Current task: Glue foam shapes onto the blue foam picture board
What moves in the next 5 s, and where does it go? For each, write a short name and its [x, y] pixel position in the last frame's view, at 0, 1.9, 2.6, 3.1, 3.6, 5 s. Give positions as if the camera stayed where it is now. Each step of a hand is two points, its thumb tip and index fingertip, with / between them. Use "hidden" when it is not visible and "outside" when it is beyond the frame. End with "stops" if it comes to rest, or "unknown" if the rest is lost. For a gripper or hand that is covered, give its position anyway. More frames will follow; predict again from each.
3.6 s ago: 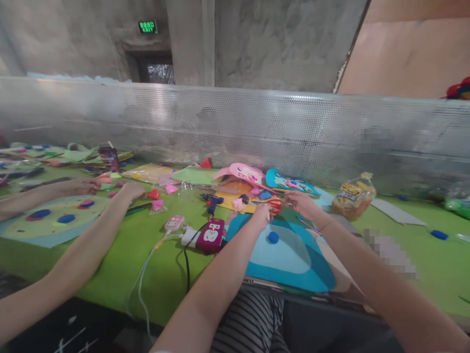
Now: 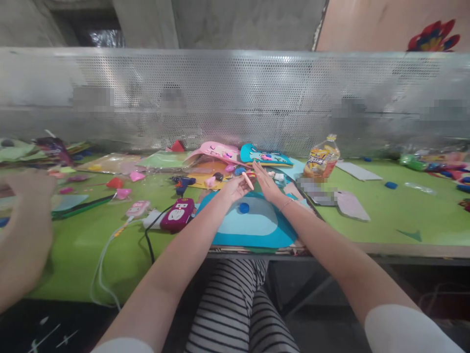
left hand: [246, 177]/[251, 175] [232, 171]/[252, 172] [235, 169]/[253, 169] [230, 170]/[252, 170] unknown

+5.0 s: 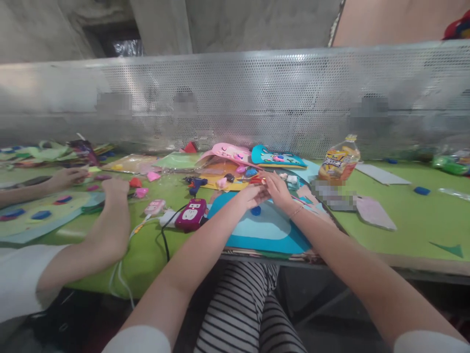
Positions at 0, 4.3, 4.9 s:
left hand: [269, 188]/[268, 184] [259, 178]/[256, 183] [238, 174]/[238, 177]

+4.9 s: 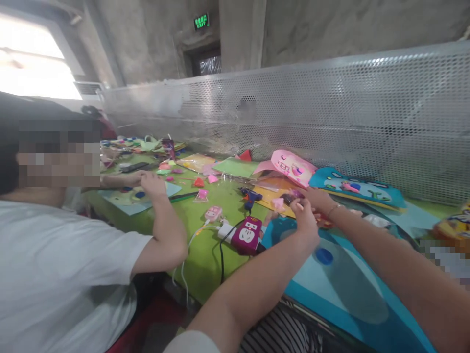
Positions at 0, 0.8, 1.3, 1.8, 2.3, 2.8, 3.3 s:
small bag of blue clay: hidden hidden hidden hidden hidden [315, 198] [360, 218]
left hand: [305, 198]/[303, 201] [320, 205]/[345, 210] [315, 203]/[345, 211] [317, 203]/[351, 215] [312, 204]/[339, 211] [306, 202]/[321, 210] [302, 199]/[315, 205]

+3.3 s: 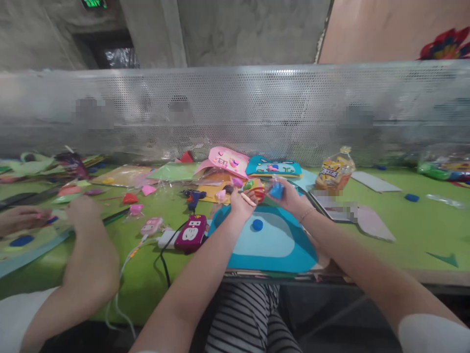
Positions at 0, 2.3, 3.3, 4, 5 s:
left hand: [236, 188]/[246, 190] [248, 188]/[257, 188] [247, 185]/[264, 187] [244, 183]/[262, 185] [243, 184]/[259, 186]
right hand: [275, 181]/[273, 181] [256, 210]/[247, 198] [255, 212]/[248, 195] [255, 206]/[248, 192] [252, 210]/[245, 195]

